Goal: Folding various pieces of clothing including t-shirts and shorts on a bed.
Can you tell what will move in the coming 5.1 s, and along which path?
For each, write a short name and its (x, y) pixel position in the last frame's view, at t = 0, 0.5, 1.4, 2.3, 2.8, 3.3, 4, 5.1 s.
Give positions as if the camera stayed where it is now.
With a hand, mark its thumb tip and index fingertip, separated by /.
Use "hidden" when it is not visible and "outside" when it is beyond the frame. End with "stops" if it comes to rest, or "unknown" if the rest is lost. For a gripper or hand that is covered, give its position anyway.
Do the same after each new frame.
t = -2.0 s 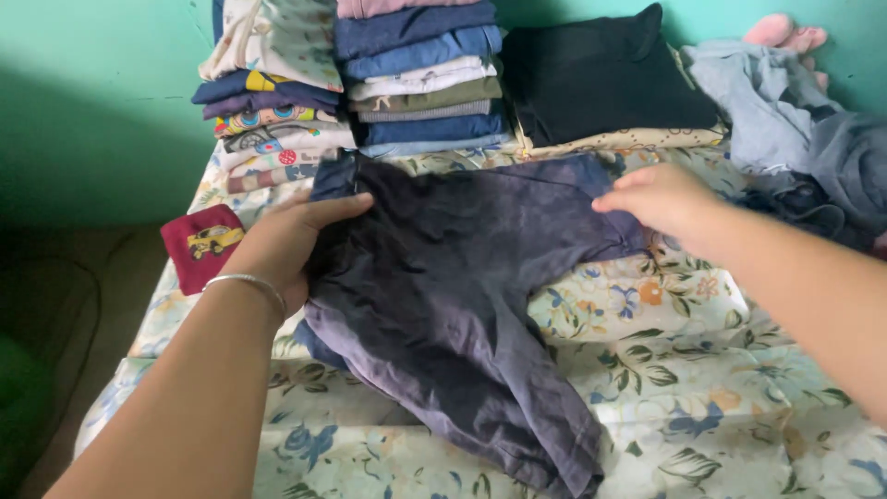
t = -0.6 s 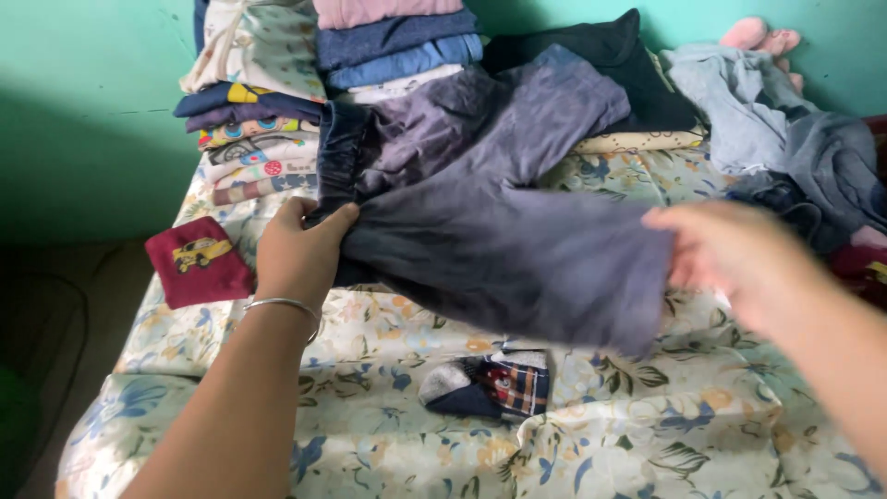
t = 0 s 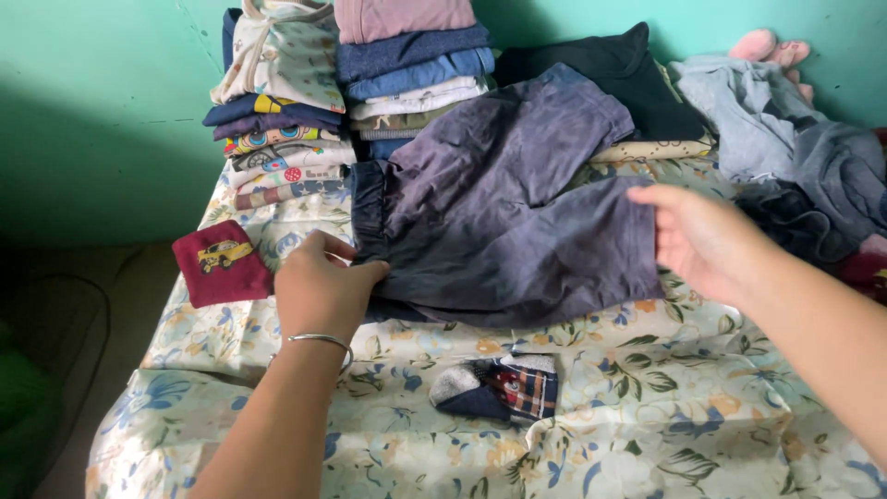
faded purple-navy shorts: (499, 211) (524, 210) (536, 232) (528, 224) (516, 222) (529, 215) (541, 271) (538, 284)
left hand: (381, 269)/(343, 262) (398, 279)/(369, 275) (406, 267)/(365, 253) (510, 288)/(492, 226) (359, 186)/(344, 152) (360, 193)/(343, 164) (382, 332)/(388, 301) (525, 282)/(510, 235)
right hand: (628, 194)/(613, 202) (644, 203)/(631, 195) (697, 227)/(714, 205) (554, 276)/(555, 227) (609, 60)/(604, 56) (559, 80)/(567, 46) (719, 265)/(704, 248) (556, 246)/(545, 215)

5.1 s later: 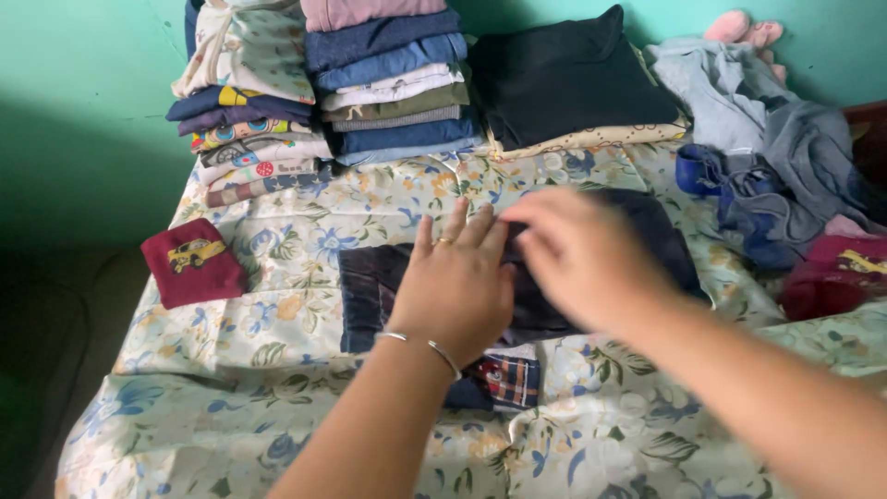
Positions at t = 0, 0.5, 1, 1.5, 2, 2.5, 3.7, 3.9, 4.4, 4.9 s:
faded purple-navy shorts: (524, 284) (524, 284) (524, 284) (558, 272) (584, 277) (564, 282) (517, 280) (513, 285) (601, 224) (630, 262)
left hand: (512, 275)/(497, 228) (478, 278)/(433, 216) (471, 271)/(443, 223) (542, 214)/(521, 203) (555, 239)/(563, 216) (618, 285)/(601, 196) (395, 296)/(339, 318) (403, 311)/(356, 326) (603, 220)/(535, 180) (576, 236)/(552, 176)
right hand: (543, 238)/(531, 208) (574, 228)/(584, 182) (639, 224)/(636, 178) (655, 225)/(655, 199) (680, 233)/(676, 208) (685, 256)/(656, 239) (509, 303)/(524, 229) (503, 309)/(520, 230) (638, 175)/(575, 204) (629, 245)/(616, 186)

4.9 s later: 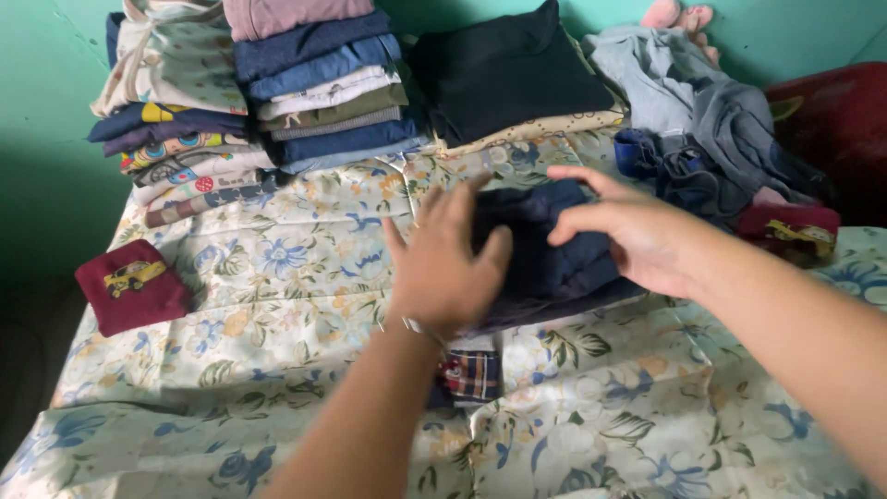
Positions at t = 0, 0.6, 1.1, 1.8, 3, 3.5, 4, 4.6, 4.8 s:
faded purple-navy shorts: (543, 256) (546, 261) (522, 264) (517, 272) (481, 254) (490, 252) (478, 250) (503, 233) (505, 209)
left hand: (506, 232)/(479, 174) (495, 247)/(471, 211) (533, 267)/(504, 198) (459, 256)/(431, 230) (485, 253)/(452, 190) (407, 253)/(373, 238) (455, 279)/(415, 226) (444, 237)/(437, 218) (447, 203)/(437, 176)
right hand: (558, 236)/(545, 179) (591, 233)/(582, 197) (523, 234)/(504, 197) (559, 241)/(546, 219) (486, 218)/(477, 184) (534, 187)/(549, 145) (530, 251)/(516, 208) (500, 212)/(444, 157) (497, 179)/(463, 154)

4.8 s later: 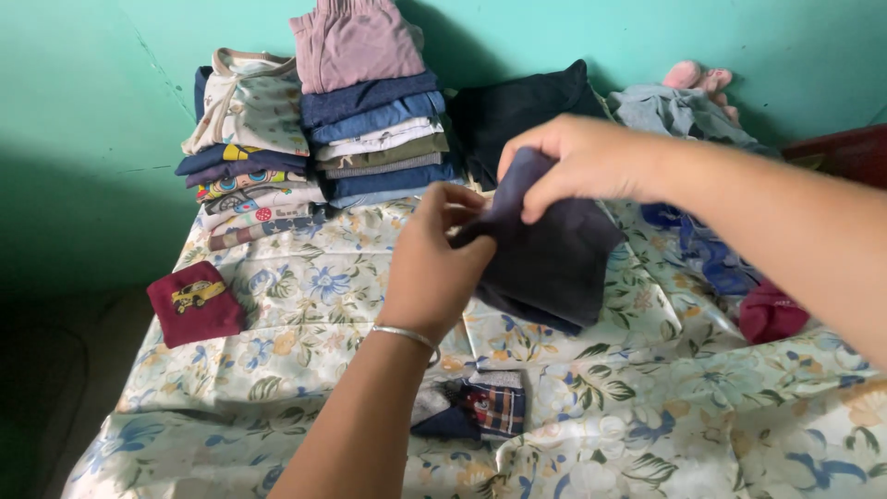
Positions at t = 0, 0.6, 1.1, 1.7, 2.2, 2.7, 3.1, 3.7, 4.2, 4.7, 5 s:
faded purple-navy shorts: (541, 249) (525, 310) (507, 330) (507, 330) (507, 330) (507, 330) (507, 330) (507, 330) (517, 336) (523, 279) (490, 237)
left hand: (486, 242)/(477, 216) (473, 363)/(498, 359) (494, 284)/(484, 218) (498, 322)/(480, 258) (498, 322)/(468, 263) (484, 327)/(449, 265) (487, 319)/(433, 272) (469, 323)/(403, 299) (473, 333)/(434, 316) (479, 284)/(448, 255) (445, 230)/(433, 212)
right hand: (534, 220)/(502, 195) (615, 344)/(606, 341) (509, 274)/(506, 238) (513, 309)/(510, 250) (514, 315)/(508, 255) (502, 314)/(493, 247) (511, 324)/(509, 255) (538, 331)/(549, 259) (538, 319)/(553, 292) (546, 253)/(548, 217) (513, 190)/(509, 170)

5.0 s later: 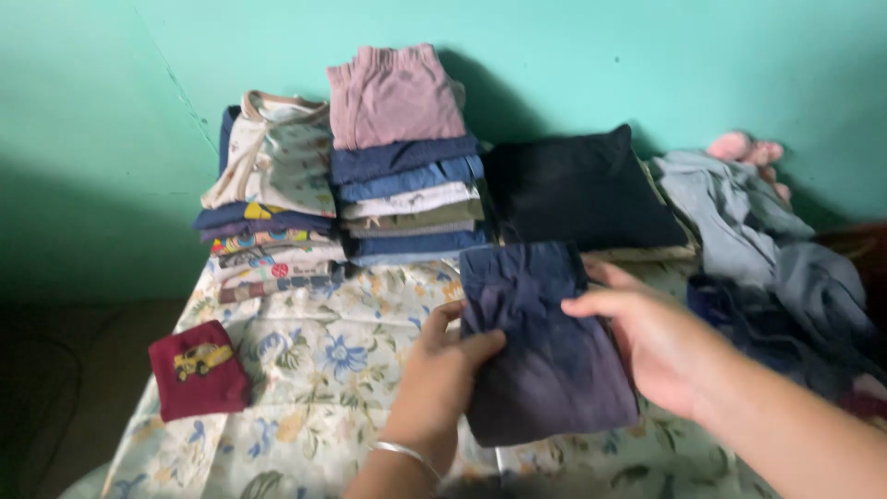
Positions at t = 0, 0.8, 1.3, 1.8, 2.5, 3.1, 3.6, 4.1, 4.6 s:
faded purple-navy shorts: (541, 344) (396, 74) (403, 81) (405, 110) (400, 146) (419, 100) stops
grey t-shirt with cartoon cow print: (723, 211) (723, 211) (723, 211) (723, 211) (723, 211) (723, 211) (723, 211) (758, 183) (813, 135)
left hand: (494, 335)/(478, 302) (353, 59)/(334, 70) (342, 60)/(330, 70) (376, 71)/(366, 72) (389, 115)/(382, 89) (408, 146)/(390, 95) (510, 151)/(509, 135) (749, 224)/(721, 235) (723, 106)/(711, 117)
right hand: (571, 298)/(563, 266) (418, 41)/(419, 52) (421, 47)/(409, 67) (396, 57)/(404, 62) (411, 131)/(409, 100) (434, 149)/(428, 106) (582, 168)/(574, 143) (754, 229)/(765, 232) outside/(875, 94)

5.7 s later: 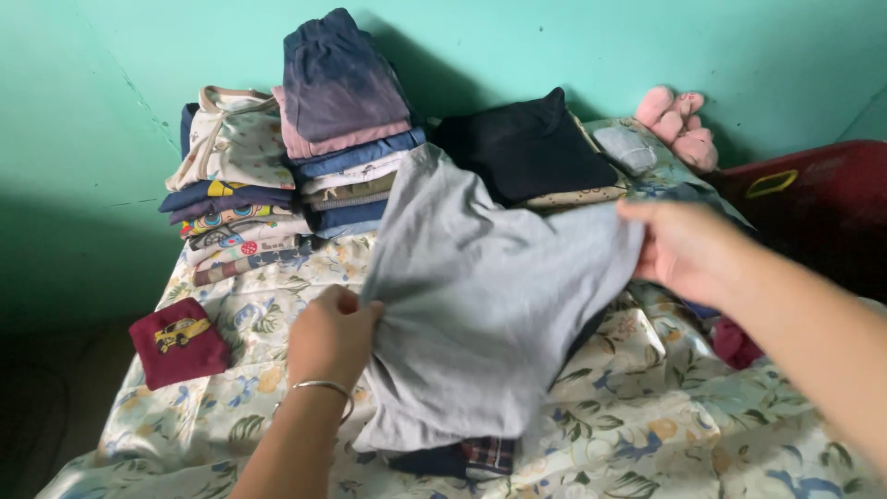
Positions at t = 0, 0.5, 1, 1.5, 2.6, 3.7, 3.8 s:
grey t-shirt with cartoon cow print: (478, 298) (460, 308) (458, 223) (539, 236) (518, 322) (499, 252) (492, 287)
left hand: (378, 311)/(360, 311) (470, 199)/(452, 193) outside/(454, 24) (384, 212)/(394, 230) (365, 283)/(337, 263) (253, 116)/(262, 109) (277, 162)/(243, 151)
right hand: (612, 208)/(597, 220) (518, 179)/(492, 176) (520, 219)/(521, 172) (729, 54)/(707, 77) (580, 190)/(581, 195) (632, 60)/(623, 67) (578, 96)/(587, 88)

